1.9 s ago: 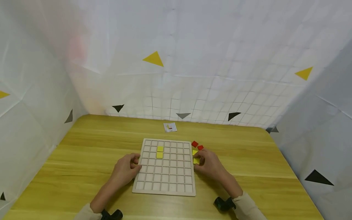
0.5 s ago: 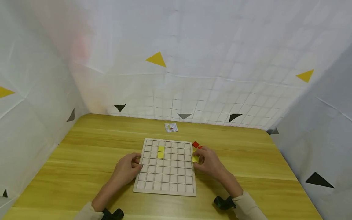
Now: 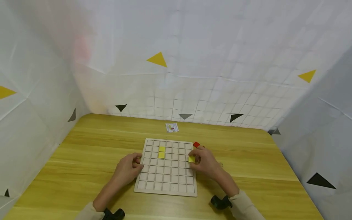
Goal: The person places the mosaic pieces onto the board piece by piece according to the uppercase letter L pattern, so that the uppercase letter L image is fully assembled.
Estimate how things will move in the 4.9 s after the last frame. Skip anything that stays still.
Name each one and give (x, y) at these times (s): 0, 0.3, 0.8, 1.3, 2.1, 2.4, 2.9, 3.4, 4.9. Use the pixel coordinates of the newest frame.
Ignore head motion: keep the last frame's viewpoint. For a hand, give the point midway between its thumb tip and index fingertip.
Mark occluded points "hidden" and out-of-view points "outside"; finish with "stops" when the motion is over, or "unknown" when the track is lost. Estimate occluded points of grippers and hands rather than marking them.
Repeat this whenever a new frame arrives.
yellow square tile: (191, 159) (189, 159) (186, 160) (182, 159) (177, 160) (174, 161) (171, 160) (168, 160) (161, 162)
right hand: (194, 161) (191, 161) (187, 162) (184, 161) (178, 162) (176, 162) (173, 162) (169, 162) (162, 163)

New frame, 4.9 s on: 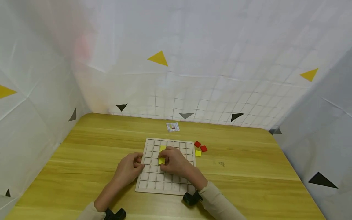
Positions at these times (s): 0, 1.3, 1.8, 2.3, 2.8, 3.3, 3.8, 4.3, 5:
right hand: (163, 162) (169, 161) (178, 162) (184, 163) (188, 164) (192, 165) (197, 165) (202, 164) (205, 161)

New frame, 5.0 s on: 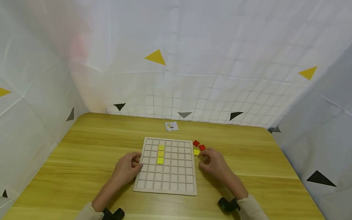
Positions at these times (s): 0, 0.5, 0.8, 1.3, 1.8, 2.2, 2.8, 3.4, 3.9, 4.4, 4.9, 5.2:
yellow square tile: (196, 152) (196, 152) (196, 152) (196, 152) (196, 152) (197, 153) (198, 153) (197, 154) (193, 155) (190, 157) (186, 158) (183, 159)
right hand: (203, 160) (203, 158) (202, 155) (201, 154) (199, 154) (199, 154) (200, 154) (199, 155) (196, 157) (193, 158) (188, 159) (185, 161)

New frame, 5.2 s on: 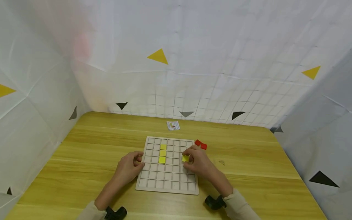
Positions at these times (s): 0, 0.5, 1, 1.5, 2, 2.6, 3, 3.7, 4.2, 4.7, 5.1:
yellow square tile: (185, 158) (180, 161) (175, 163) (170, 164) (165, 164) (163, 165) stops
right hand: (187, 160) (182, 163) (178, 164) (172, 165) (167, 166) (164, 167) (163, 168) (162, 168) (169, 166) (179, 166) (185, 165)

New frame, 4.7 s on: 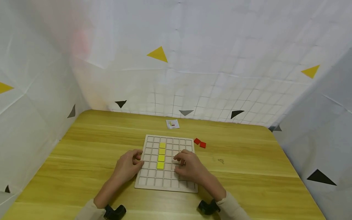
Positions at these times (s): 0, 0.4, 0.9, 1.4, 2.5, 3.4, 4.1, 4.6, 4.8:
right hand: (178, 164) (185, 164) (191, 163) (196, 160) (205, 156) (208, 150) (207, 146) stops

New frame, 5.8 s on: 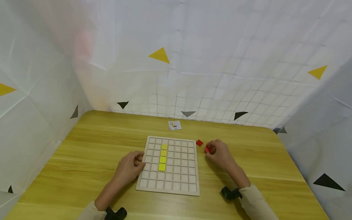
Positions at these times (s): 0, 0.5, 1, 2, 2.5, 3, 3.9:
red square tile: (207, 150) (206, 150) (203, 151) (195, 155) (191, 155) (186, 158) (178, 163)
right hand: (210, 150) (209, 151) (206, 153) (198, 156) (193, 157) (187, 160) (180, 165)

